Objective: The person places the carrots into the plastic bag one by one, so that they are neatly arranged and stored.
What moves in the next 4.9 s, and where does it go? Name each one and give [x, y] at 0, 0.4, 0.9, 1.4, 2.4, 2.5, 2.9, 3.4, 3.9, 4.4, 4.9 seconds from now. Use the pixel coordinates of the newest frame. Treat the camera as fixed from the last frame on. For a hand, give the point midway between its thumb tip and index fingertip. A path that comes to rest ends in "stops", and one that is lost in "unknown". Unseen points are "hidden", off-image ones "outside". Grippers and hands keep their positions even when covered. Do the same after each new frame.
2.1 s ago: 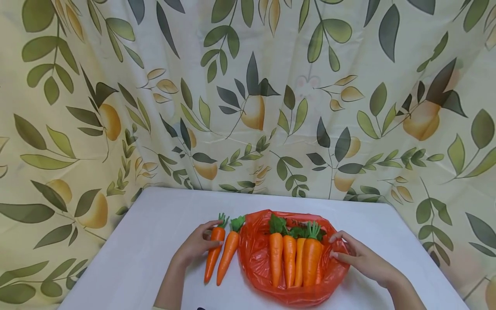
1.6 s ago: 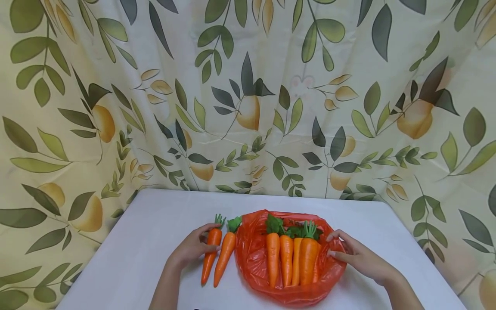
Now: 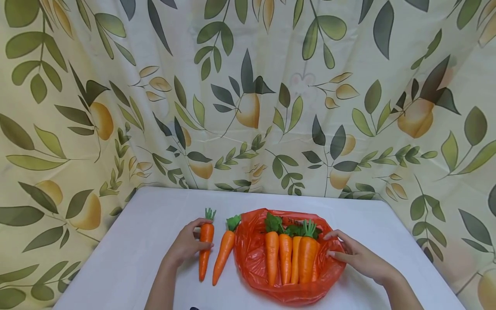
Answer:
carrot with spiky green stems: [205, 244] [206, 241] [208, 230] [215, 227] [240, 218] [244, 218] [259, 222] [277, 229] [286, 241] [290, 248] [292, 253]
left hand: [222, 233] [222, 229] [220, 217] [229, 215] [255, 205] [259, 205] [274, 210] [292, 219] [302, 229] [308, 237] [309, 243]

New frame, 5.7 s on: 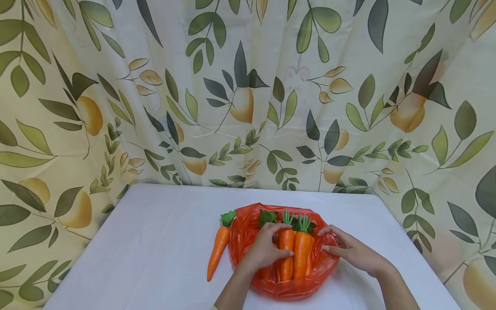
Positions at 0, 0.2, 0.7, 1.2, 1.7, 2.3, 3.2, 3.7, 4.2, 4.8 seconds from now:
left hand: [301, 240] [300, 239] [297, 236] [286, 227] [277, 222] [256, 218] [229, 220] [230, 228] [234, 237] [233, 238]

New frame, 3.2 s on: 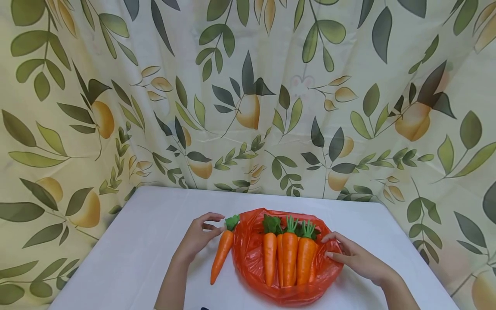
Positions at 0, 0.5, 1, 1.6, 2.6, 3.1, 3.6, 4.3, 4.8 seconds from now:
carrot with broad green leaves: [223, 249] [223, 249] [223, 249] [222, 249] [214, 232] [220, 227] [232, 223] [256, 227] [264, 231]
left hand: [233, 224] [234, 232] [238, 240] [237, 242] [229, 223] [235, 218] [245, 213] [269, 217] [279, 221]

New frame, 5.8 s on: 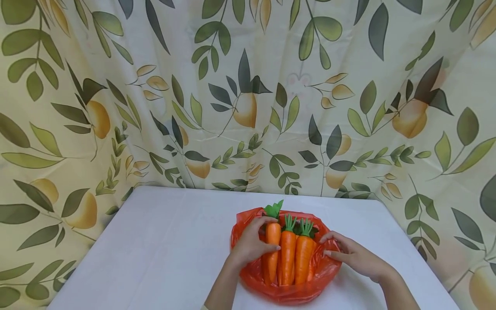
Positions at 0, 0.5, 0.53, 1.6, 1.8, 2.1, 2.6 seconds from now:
left hand: [287, 234] [290, 238] [290, 238] [288, 239] [288, 239] [287, 238] [280, 227]

